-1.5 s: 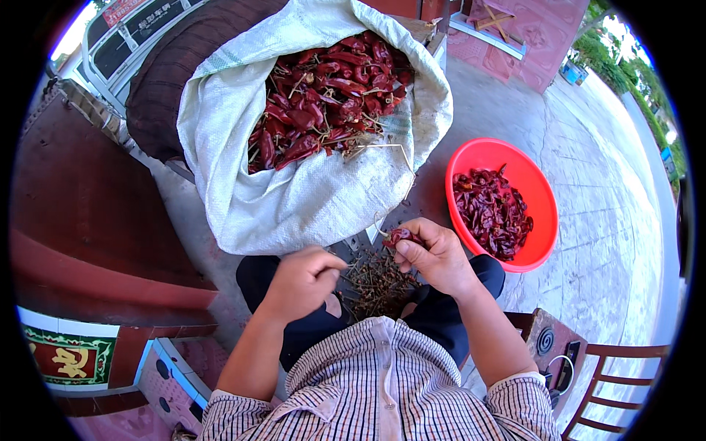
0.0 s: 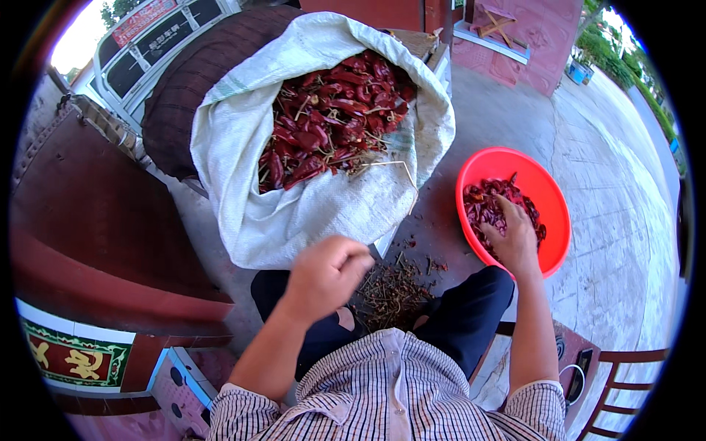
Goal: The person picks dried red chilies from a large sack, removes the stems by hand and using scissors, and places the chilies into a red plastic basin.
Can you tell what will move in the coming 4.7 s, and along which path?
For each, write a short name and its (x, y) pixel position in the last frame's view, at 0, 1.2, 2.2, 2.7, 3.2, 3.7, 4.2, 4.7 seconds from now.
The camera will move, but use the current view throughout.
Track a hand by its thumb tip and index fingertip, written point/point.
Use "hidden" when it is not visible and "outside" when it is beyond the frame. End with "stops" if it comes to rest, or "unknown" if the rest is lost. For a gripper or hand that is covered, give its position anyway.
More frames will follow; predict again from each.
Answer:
small bunch of dried red chilies: hidden (322, 217) (327, 200) (322, 254) (391, 267) (378, 303) (390, 285) (389, 286)
left hand: (358, 257)/(354, 251) (323, 227)/(320, 221) (302, 199)/(311, 187) (315, 239)/(319, 237) (347, 267)/(350, 263) (370, 270)/(380, 250) (370, 279)/(373, 270) (368, 279)/(366, 281)
right hand: (488, 225)/(497, 203) (329, 207)/(320, 211) (324, 193)/(318, 203) (320, 249)/(332, 260) (390, 265)/(382, 281) (373, 281)/(367, 286) (379, 284)/(378, 279) (375, 289)/(375, 289)

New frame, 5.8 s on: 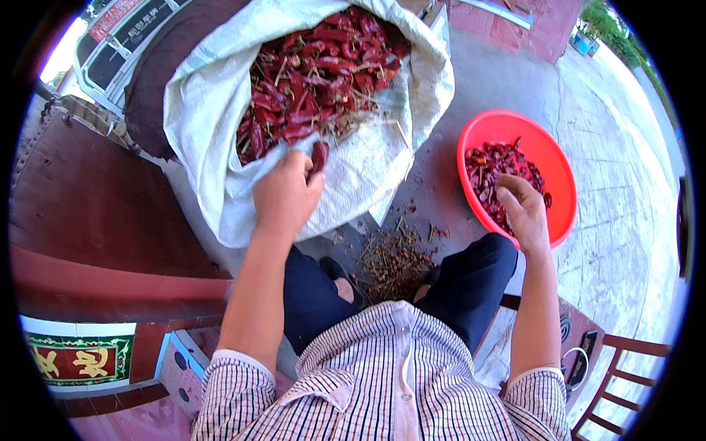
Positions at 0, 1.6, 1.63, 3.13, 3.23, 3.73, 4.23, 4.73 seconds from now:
plump dark red chili: (319, 158) (399, 223) (395, 224) hidden hidden hidden hidden hidden
flat dried red chili: hidden hidden hidden (293, 161) (292, 160) (366, 169) hidden hidden
left hand: (320, 174)/(305, 169) (388, 228)/(378, 218) (388, 232)/(375, 223) (278, 171)/(279, 168) (282, 171)/(284, 171) (313, 182)/(314, 169) (361, 157)/(363, 146) (446, 163)/(447, 161)
right hand: (505, 189)/(504, 176) (381, 238)/(387, 244) (381, 240)/(387, 246) (359, 213)/(357, 201) (334, 192)/(335, 179) (367, 153)/(357, 156) (509, 132)/(522, 111) (172, 251)/(124, 233)

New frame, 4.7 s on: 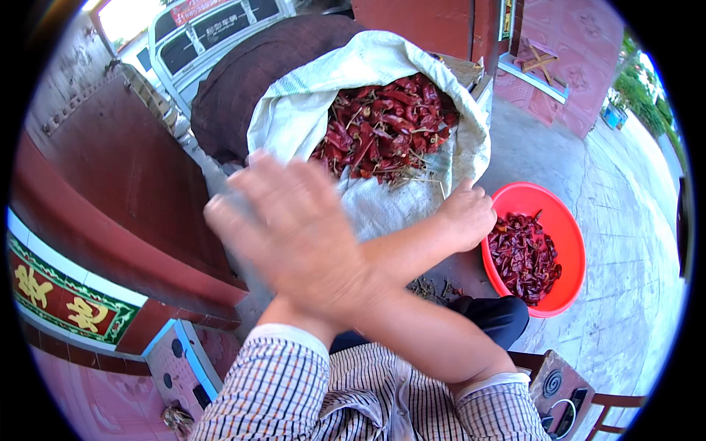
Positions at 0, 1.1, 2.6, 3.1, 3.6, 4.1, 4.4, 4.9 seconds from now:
dried red chili: hidden (367, 216) (401, 281) (429, 273) (431, 261) hidden hidden hidden
dried red chili: hidden hidden hidden hidden (365, 212) (400, 269) (402, 273) (481, 234)
left hand: (475, 223)/(476, 221) (370, 226)/(370, 203) (372, 252)/(377, 260) (370, 176)/(367, 165) (354, 212)/(357, 194) (382, 272)/(387, 259) (388, 267)/(383, 262) (398, 289)/(399, 279)
right hand: (253, 234)/(217, 203) (379, 224)/(382, 199) (393, 289)/(392, 291) (426, 276)/(417, 273) (408, 267)/(415, 244) (387, 281)/(391, 270) (384, 281)/(388, 282) (488, 233)/(490, 236)

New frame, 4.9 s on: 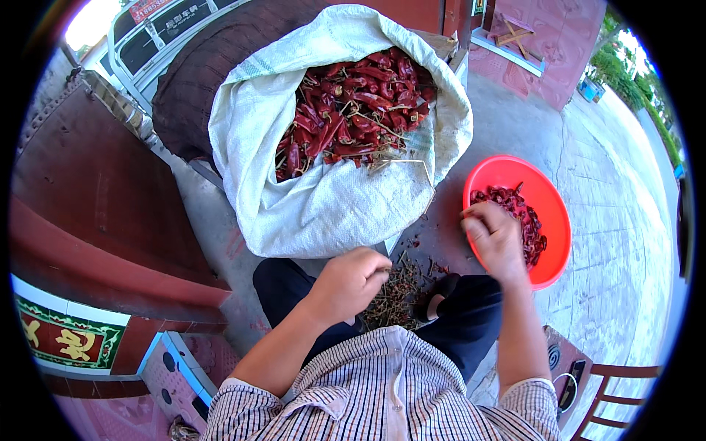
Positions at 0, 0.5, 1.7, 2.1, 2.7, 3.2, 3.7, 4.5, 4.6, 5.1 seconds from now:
broad dried red chili: hidden hidden (321, 161) (365, 215) (397, 238) (409, 245) hidden hidden hidden hidden
slim dried red chili: hidden hidden hidden (356, 164) (356, 164) (350, 183) (390, 249) (423, 249) (462, 229) hidden
left hand: (385, 278)/(384, 268) (354, 159)/(352, 153) (312, 178)/(318, 169) (354, 250)/(363, 244) (357, 189)/(352, 170) (331, 193)/(335, 169) (372, 261)/(379, 241) (374, 252)/(376, 254) (382, 274)/(385, 263) (400, 157)/(403, 128)
right hand: (475, 213)/(477, 215) (655, 364)/(624, 388) (619, 368)/(612, 400) (373, 222)/(357, 221) (392, 249)/(386, 236) (387, 248)/(392, 227) (381, 264)/(384, 252) (409, 253)/(405, 244) (444, 233)/(447, 219) (496, 219)/(502, 212)

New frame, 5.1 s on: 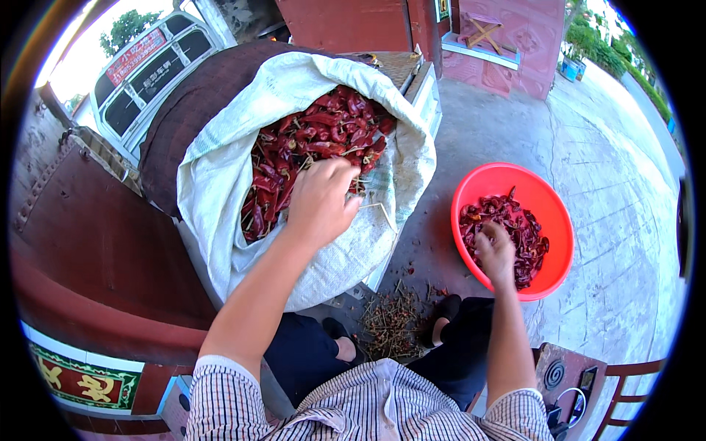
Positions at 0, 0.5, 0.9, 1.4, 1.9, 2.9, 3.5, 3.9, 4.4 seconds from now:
dried red chili: hidden hidden hidden hidden hidden (375, 316) (391, 301) (386, 307) (375, 295)
left hand: (357, 202)/(355, 173) (329, 167)/(335, 160) (284, 214)/(290, 202) (283, 240)/(286, 222) (293, 231)/(291, 201) (352, 308)/(361, 310) (309, 259)/(309, 243) (299, 233)/(298, 229) (301, 239)/(301, 237)
right hand: (480, 240)/(486, 230) (454, 263)/(455, 260) (446, 262)/(445, 258) (384, 209)/(389, 197) (373, 189)/(377, 183) (359, 336)/(368, 325) (369, 316)/(371, 302) (364, 319)/(367, 309) (355, 301)/(354, 276)

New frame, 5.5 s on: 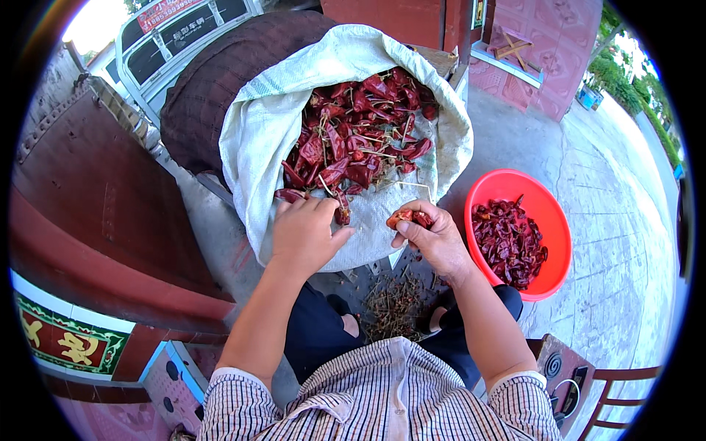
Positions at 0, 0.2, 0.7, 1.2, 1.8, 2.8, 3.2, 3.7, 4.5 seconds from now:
dried red chili: (422, 219) (418, 226) (423, 243) (447, 262) (469, 267) hidden hidden hidden hidden
pointed orange-red chili: (402, 218) (397, 225) (408, 241) hidden hidden hidden hidden hidden hidden
wrinkled dried red chili: (343, 209) (343, 203) (388, 246) (415, 262) (439, 269) (427, 309) (434, 303) hidden hidden
left hand: (341, 225)/(335, 210) (335, 223)/(328, 214) (365, 269)/(365, 261) (391, 280)/(392, 260) (397, 296)/(392, 268) (398, 313)/(386, 322) (404, 307)/(394, 318) (395, 313)/(386, 311) (311, 211)/(315, 201)
right hand: (395, 225)/(391, 219) (395, 228)/(389, 224) (399, 250)/(393, 237) (419, 264)/(418, 263) (448, 264)/(447, 264) (407, 322)/(411, 310) (420, 308)/(425, 303) (495, 246)/(497, 236) (472, 244)/(469, 236)

